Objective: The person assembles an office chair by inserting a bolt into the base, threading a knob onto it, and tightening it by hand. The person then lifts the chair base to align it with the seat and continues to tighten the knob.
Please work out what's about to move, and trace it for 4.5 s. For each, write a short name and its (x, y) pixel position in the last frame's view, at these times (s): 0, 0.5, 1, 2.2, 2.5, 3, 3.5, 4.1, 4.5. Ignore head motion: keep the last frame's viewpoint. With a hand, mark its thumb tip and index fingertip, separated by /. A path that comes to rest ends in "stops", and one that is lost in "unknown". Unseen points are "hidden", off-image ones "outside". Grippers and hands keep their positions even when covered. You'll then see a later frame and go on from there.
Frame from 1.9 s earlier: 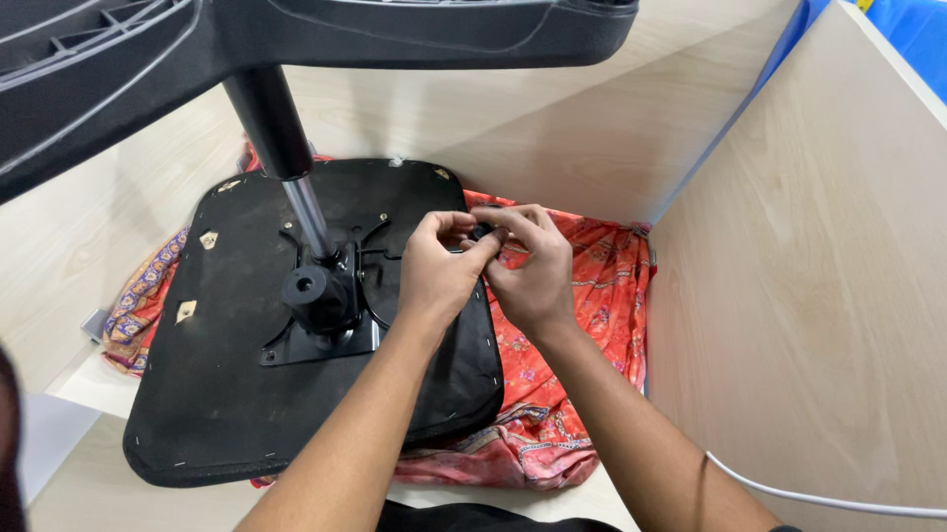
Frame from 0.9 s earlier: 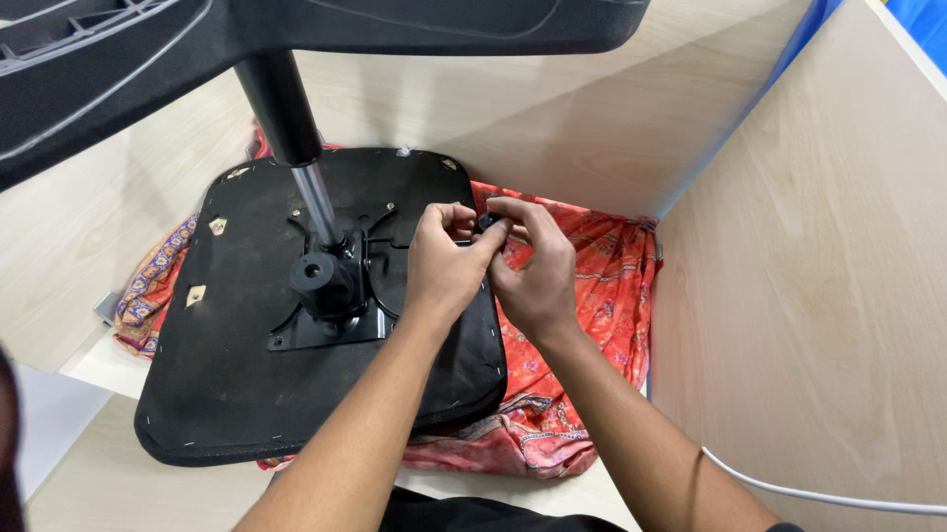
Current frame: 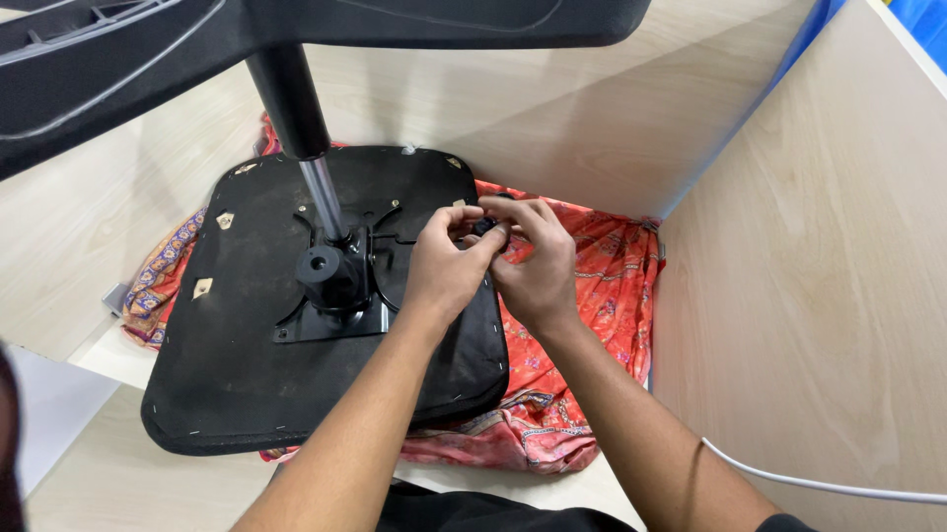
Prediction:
left hand: (503, 225)/(492, 211) (497, 217)/(489, 196) (496, 219)/(489, 202) (497, 218)/(491, 199) (500, 224)/(491, 209) (498, 218)/(494, 201) (489, 217)/(485, 199) (495, 233)/(471, 228) (493, 230)/(470, 222)

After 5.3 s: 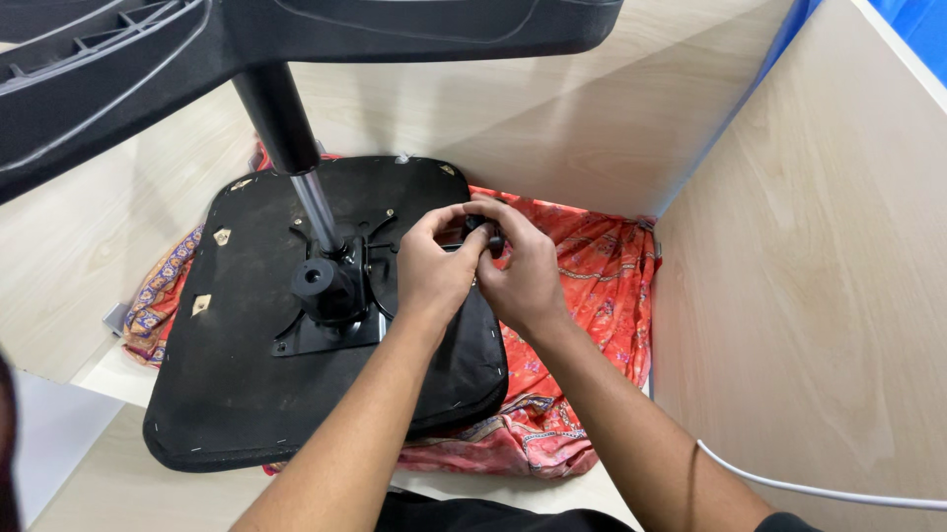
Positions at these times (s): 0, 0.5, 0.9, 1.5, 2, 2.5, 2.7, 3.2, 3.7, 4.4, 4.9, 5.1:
left hand: (487, 228)/(477, 212) (491, 235)/(475, 229) (492, 233)/(475, 220) (495, 236)/(469, 231) (490, 224)/(467, 210) (484, 229)/(471, 206) (484, 232)/(464, 220) (488, 239)/(461, 229) (491, 231)/(477, 213) (483, 234)/(462, 224) (488, 231)/(470, 215) (488, 220)/(474, 198)

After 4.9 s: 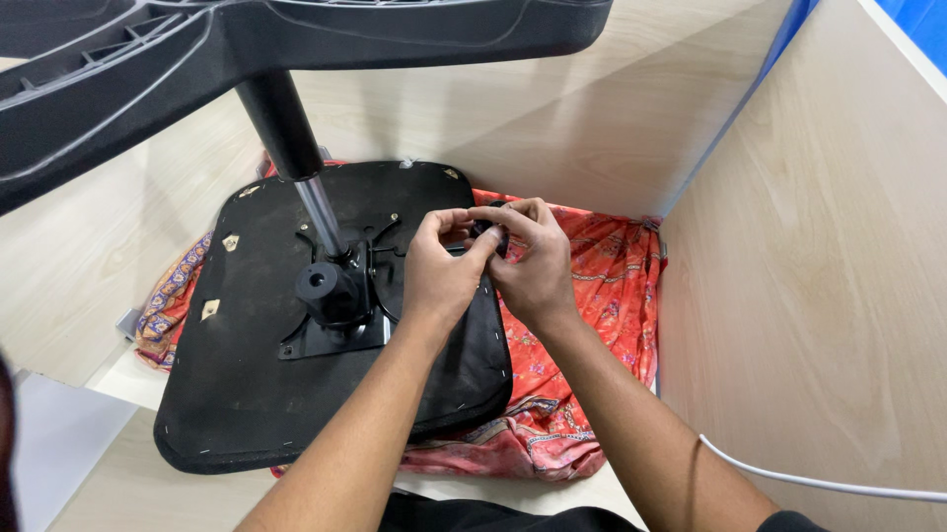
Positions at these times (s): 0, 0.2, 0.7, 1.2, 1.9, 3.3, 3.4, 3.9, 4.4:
black-handled screwdriver: (482, 229) (479, 221) (475, 230) (481, 230) (463, 232) (436, 232) (432, 233) stops
left hand: (491, 233)/(473, 217) (491, 222)/(477, 200) (485, 234)/(471, 221) (489, 233)/(469, 225) (478, 229)/(478, 204) (452, 243)/(440, 211) (449, 246)/(437, 214) (445, 248)/(431, 217) (444, 250)/(431, 221)
right hand: (483, 246)/(475, 206) (483, 235)/(476, 199) (482, 249)/(468, 207) (485, 244)/(477, 209) (472, 244)/(466, 208) (489, 280)/(489, 264) (484, 285)/(486, 270) (480, 282)/(485, 277) (481, 279)/(483, 279)

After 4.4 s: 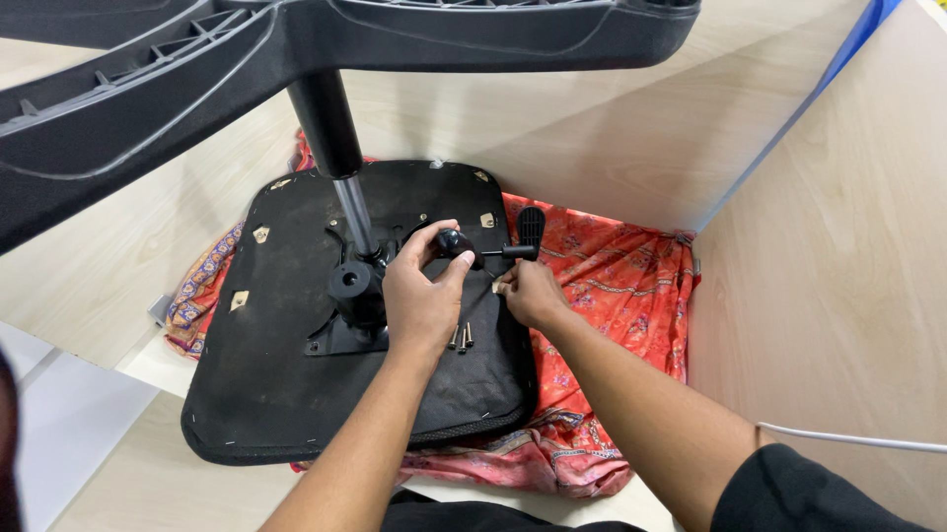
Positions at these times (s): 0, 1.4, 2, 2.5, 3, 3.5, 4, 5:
black-handled screwdriver: (453, 245) (444, 247) (441, 256) (486, 280) (478, 254) (465, 335) (437, 335) (449, 320)
left hand: (468, 257)/(456, 227) (455, 256)/(442, 227) (455, 263)/(441, 231) (484, 283)/(467, 249) (475, 279)/(461, 251) (437, 322)/(434, 307) (436, 376)/(441, 370) (448, 377)/(430, 369)
right hand: (502, 286)/(504, 286) (485, 326)/(486, 321) (484, 304)/(490, 282) (476, 285)/(478, 267) (458, 267)/(475, 255) (446, 313)/(476, 306) (436, 317)/(453, 303) (495, 324)/(489, 315)

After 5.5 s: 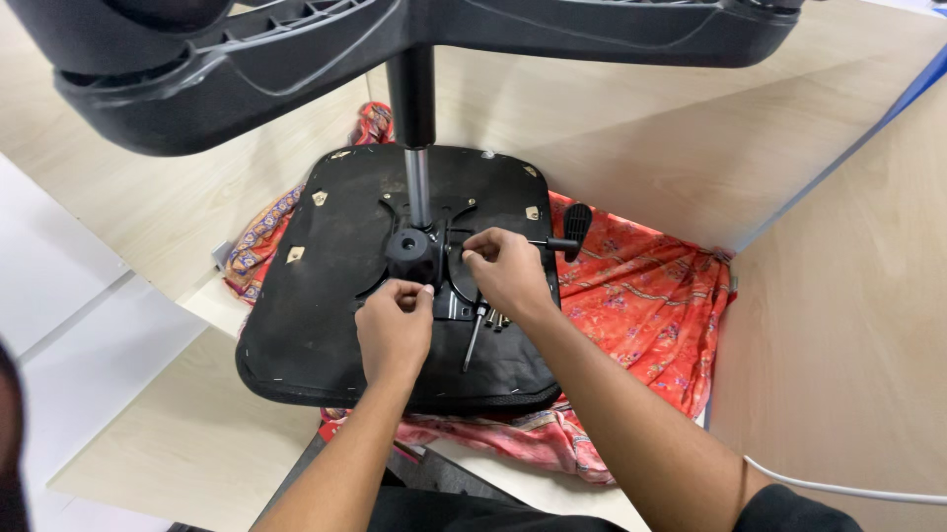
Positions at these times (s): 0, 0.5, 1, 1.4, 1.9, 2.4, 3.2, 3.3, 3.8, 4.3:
black office chair with wheeled base: (417, 177) (417, 177) (422, 193) (443, 181) (445, 203) (444, 200) (429, 195) (425, 195) (416, 182) (411, 184)
left hand: (426, 286)/(421, 294) (391, 231)/(392, 234) (399, 199)/(413, 192) (375, 190)/(389, 168) (367, 185)/(383, 160) (342, 210)/(358, 184) (344, 238)/(360, 208) (346, 235)/(361, 205) (346, 225)/(359, 192) (415, 143)/(409, 94)
right hand: (469, 254)/(471, 246) (427, 208)/(441, 190) (424, 186)/(444, 175) (430, 140)/(455, 154) (438, 161)/(455, 182) (439, 159)/(454, 180) (432, 152)/(440, 174) (427, 153)/(434, 174) (413, 149)/(419, 164) (412, 160)/(421, 162)

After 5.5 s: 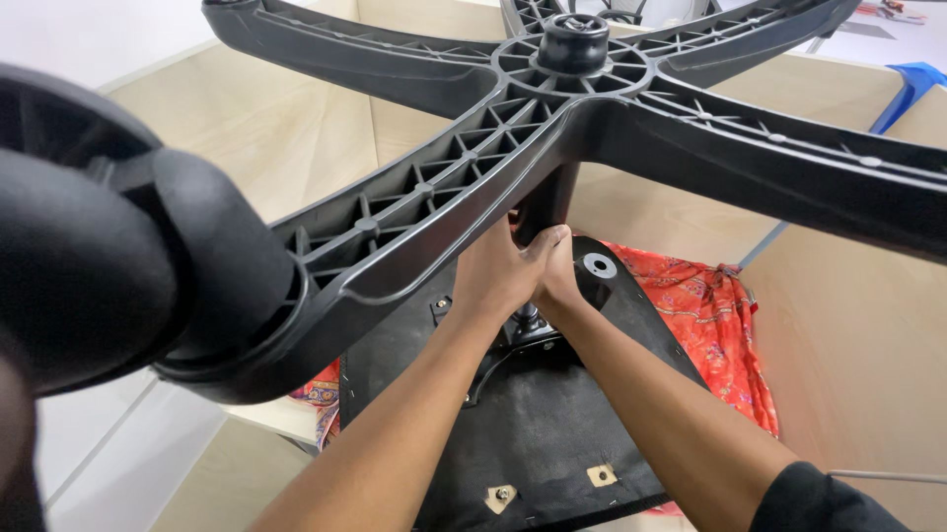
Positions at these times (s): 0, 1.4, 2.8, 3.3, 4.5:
black office chair with wheeled base: (537, 266) (517, 276) (515, 300) (516, 297) (529, 261)
left hand: (556, 237)/(523, 198) (522, 246)/(494, 214) (515, 273)/(504, 217) (534, 274)/(517, 215) (553, 229)/(522, 195)
right hand: (512, 229)/(509, 223) (498, 236)/(489, 251) (493, 250)/(526, 251) (530, 244)/(521, 244) (511, 212)/(508, 218)

